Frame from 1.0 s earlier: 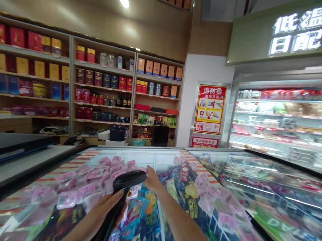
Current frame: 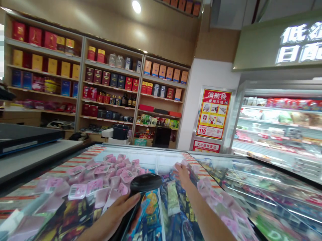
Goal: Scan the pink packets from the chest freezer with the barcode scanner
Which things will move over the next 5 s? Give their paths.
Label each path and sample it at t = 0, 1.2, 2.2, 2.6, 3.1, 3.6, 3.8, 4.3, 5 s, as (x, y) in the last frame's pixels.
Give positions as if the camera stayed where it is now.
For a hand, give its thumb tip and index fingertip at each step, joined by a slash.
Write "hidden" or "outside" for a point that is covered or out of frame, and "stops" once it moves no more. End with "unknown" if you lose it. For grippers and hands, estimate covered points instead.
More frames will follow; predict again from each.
black and yellow barcode scanner: (138, 191) (127, 183) (135, 190) (138, 192) (133, 209) (110, 207) (118, 207) (135, 217) (134, 223)
small pink packet: (177, 167) (161, 173) hidden hidden hidden hidden hidden hidden hidden
small pink packet: hidden hidden hidden (171, 175) (168, 184) (154, 181) (149, 183) hidden hidden
left hand: (142, 191)/(141, 209) (133, 182)/(129, 201) unknown
right hand: (177, 164)/(174, 164) (160, 171)/(162, 165) unknown

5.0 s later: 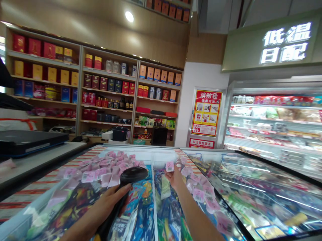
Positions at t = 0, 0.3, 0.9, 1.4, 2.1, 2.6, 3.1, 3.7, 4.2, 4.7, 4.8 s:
black and yellow barcode scanner: (128, 183) (134, 188) (114, 186) (112, 186) (131, 185) (133, 183) (124, 180) (116, 180) (133, 182) (137, 182) (138, 182)
small pink packet: (170, 166) (167, 165) (155, 174) (138, 179) hidden hidden hidden hidden hidden hidden hidden
small pink packet: hidden hidden hidden hidden (181, 170) (169, 165) (161, 170) (141, 167) hidden hidden hidden
left hand: (133, 184)/(128, 201) (139, 186)/(135, 204) (122, 185)/(113, 203) (118, 185)/(111, 205) (136, 184)/(131, 202) (139, 180)/(138, 193) (131, 178)/(127, 195) (122, 180)/(118, 198) (140, 180)/(137, 193) (144, 180)/(140, 194) (143, 181)/(140, 196)
right hand: (175, 164)/(168, 166) (171, 162)/(165, 165) (158, 172)/(160, 168) (146, 171)/(152, 164) (185, 170)/(182, 167) (174, 164)/(173, 165) (164, 168)/(162, 166) (139, 170)/(143, 165) (182, 172)/(182, 166) (176, 172)/(177, 160) (176, 171)/(177, 160)

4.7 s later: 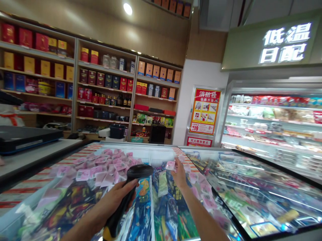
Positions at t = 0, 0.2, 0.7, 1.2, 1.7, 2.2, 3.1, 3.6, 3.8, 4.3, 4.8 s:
black and yellow barcode scanner: (133, 181) (134, 181) (131, 176) (118, 175) (133, 178) (147, 185) (144, 185) (132, 179) (128, 179) (139, 180) (134, 182)
small pink packet: hidden hidden hidden hidden hidden (187, 182) (173, 167) (166, 169) (155, 167) hidden hidden
left hand: (140, 179)/(136, 194) (139, 180)/(136, 196) (138, 174)/(135, 187) (126, 172)/(124, 188) (140, 176)/(136, 193) (154, 183)/(149, 201) (149, 184)/(147, 197) (139, 177)/(137, 190) (136, 177)/(133, 191) (143, 180)/(141, 192) (139, 181)/(137, 195)

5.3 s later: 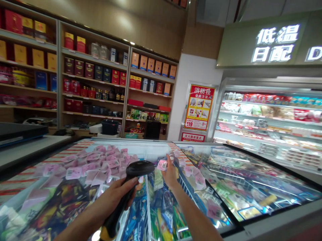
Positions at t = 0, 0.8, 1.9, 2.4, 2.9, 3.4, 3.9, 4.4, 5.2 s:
black and yellow barcode scanner: (133, 177) (126, 175) (131, 176) (131, 178) (122, 172) (123, 171) (130, 168) (132, 172) (123, 172)
small pink packet: (162, 165) (149, 164) hidden hidden hidden hidden hidden hidden hidden
small pink packet: hidden hidden (175, 153) (165, 160) (149, 165) hidden hidden hidden hidden
small pink packet: hidden hidden hidden hidden hidden hidden (170, 151) (164, 156) (144, 173)
left hand: (141, 177)/(135, 194) (132, 175)/(129, 187) (137, 175)/(133, 191) (138, 177)/(134, 194) (129, 171)/(126, 187) (129, 170)/(125, 186) (134, 168)/(131, 182) (137, 173)/(134, 188) (131, 169)/(127, 185)
right hand: (164, 170)/(167, 155) (154, 169)/(152, 155) (174, 154)/(175, 151) (168, 157)/(161, 160) (155, 159)/(155, 155) (150, 154)/(152, 151) (172, 156)/(171, 152) (167, 164)/(168, 152) (148, 163)/(150, 158)

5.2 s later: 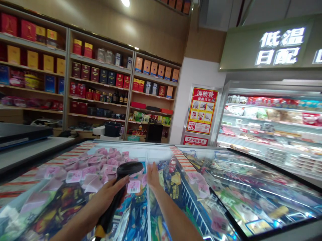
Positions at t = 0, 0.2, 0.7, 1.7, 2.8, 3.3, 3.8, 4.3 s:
black and yellow barcode scanner: (124, 177) (124, 178) (140, 180) (137, 182) (131, 179) (137, 180) (133, 181) (128, 187)
small pink packet: hidden hidden hidden (164, 167) (150, 167) hidden hidden hidden
small pink packet: hidden hidden hidden hidden hidden hidden (190, 183) (183, 186)
left hand: (132, 175)/(127, 191) (133, 176)/(127, 193) (148, 179)/(141, 196) (143, 182)/(138, 199) (136, 179)/(133, 196) (143, 180)/(140, 194) (139, 180)/(136, 198) (135, 185)/(129, 204)
right hand: (149, 167)/(152, 162) (146, 166)/(149, 161) (189, 178)/(192, 172) (165, 172)/(167, 161) (157, 170)/(163, 160) (195, 184)/(197, 175) (188, 165)/(188, 164) (186, 191)/(180, 182)

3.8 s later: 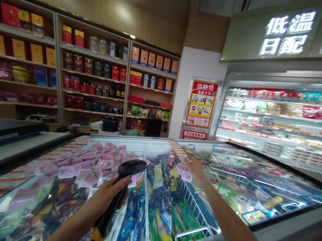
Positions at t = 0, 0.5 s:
black and yellow barcode scanner: (126, 177) (119, 183)
small pink packet: (187, 176) (180, 179)
left hand: (132, 176)/(129, 194) (127, 182)/(121, 201)
right hand: (185, 159)/(185, 158) (183, 185)/(177, 175)

